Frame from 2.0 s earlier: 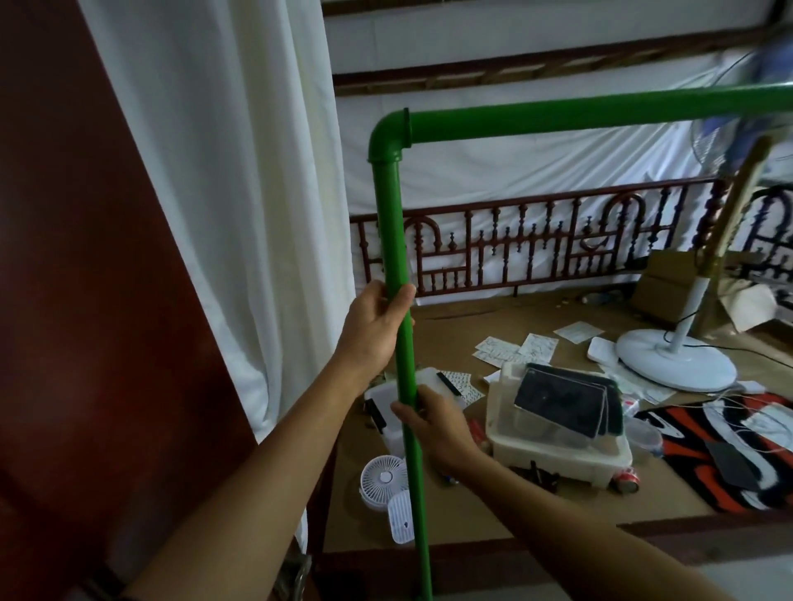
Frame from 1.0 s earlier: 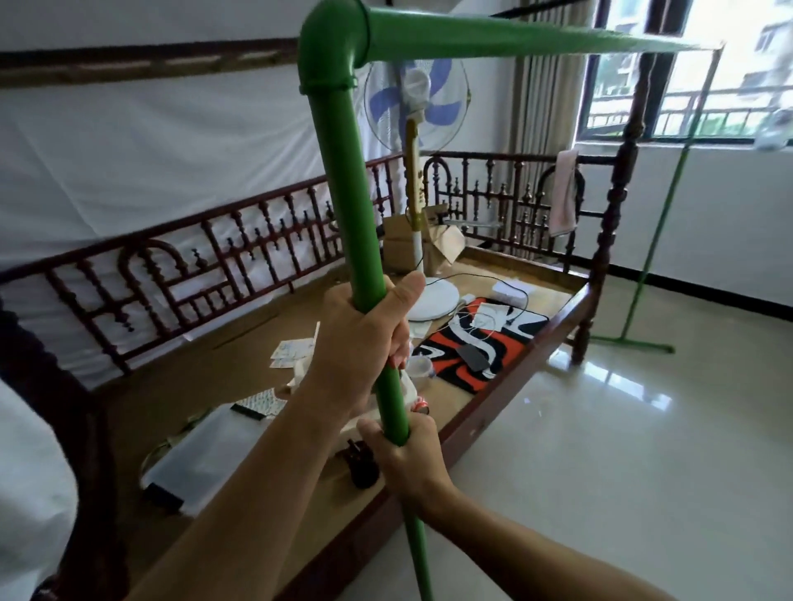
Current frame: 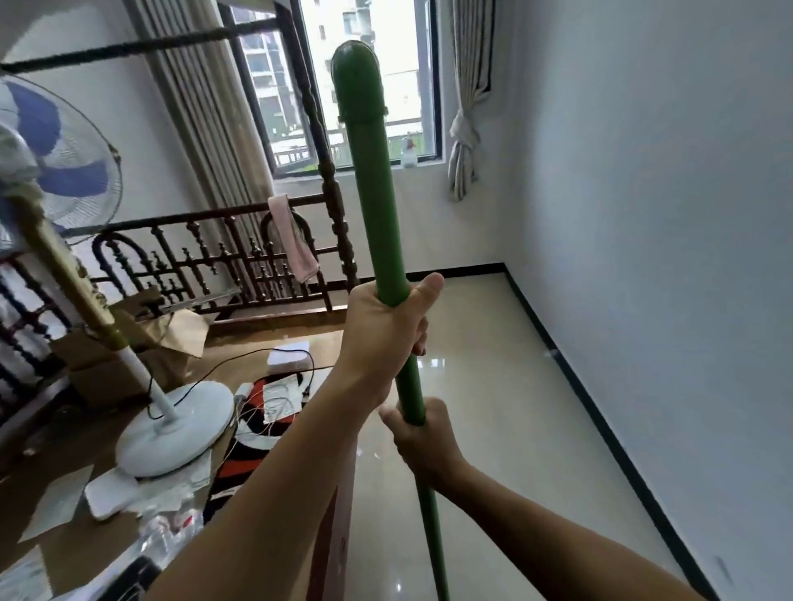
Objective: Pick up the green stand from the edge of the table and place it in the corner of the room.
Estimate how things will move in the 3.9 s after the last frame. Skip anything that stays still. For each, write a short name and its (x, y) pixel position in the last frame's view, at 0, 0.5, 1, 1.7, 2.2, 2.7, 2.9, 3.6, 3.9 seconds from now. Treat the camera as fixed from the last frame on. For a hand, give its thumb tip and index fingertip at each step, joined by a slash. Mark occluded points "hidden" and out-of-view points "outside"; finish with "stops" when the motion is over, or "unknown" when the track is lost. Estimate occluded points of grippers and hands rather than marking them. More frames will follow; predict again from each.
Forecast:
green pipe stand: (385, 248) (416, 190) (429, 166) (533, 177) (652, 162) (739, 147) (754, 142) (700, 215) (700, 215)
left hand: (437, 280)/(421, 312) (451, 206)/(440, 222) (456, 184)/(448, 196) (524, 215)/(527, 209) (641, 200)/(642, 195) (723, 185)/(722, 179) (738, 179)/(737, 173) (569, 254)/(571, 254) (465, 285)/(468, 285)
right hand: (383, 408)/(396, 433) (409, 308)/(419, 321) (421, 272)/(427, 283) (490, 304)/(496, 314) (594, 292)/(600, 294) (669, 276)/(678, 280) (680, 272)/(690, 276) (629, 313)/(632, 319) (561, 308)/(561, 309)

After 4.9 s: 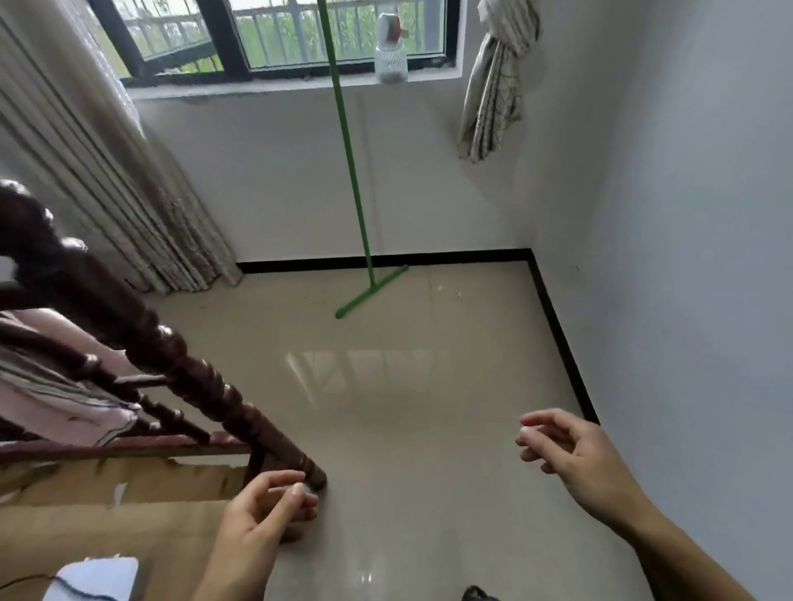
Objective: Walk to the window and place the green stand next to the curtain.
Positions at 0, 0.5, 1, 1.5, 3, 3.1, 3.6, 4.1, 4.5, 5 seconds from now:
green pipe stand: (346, 136) (346, 136) (346, 136) (346, 136) (508, 27) (526, 26) (599, 15) outside outside outside
left hand: (306, 490)/(308, 485) (295, 280)/(300, 278) (286, 196)/(290, 194) (258, 152)/(261, 149) outside outside outside outside outside outside
right hand: (524, 435)/(519, 429) (422, 255)/(420, 252) (386, 176)/(384, 173) (341, 122)/(340, 119) (382, 84)/(386, 98) (395, 85)/(396, 93) (452, 89)/(449, 88) (504, 79)/(511, 89) (525, 71)/(530, 74) (527, 71)/(526, 76)

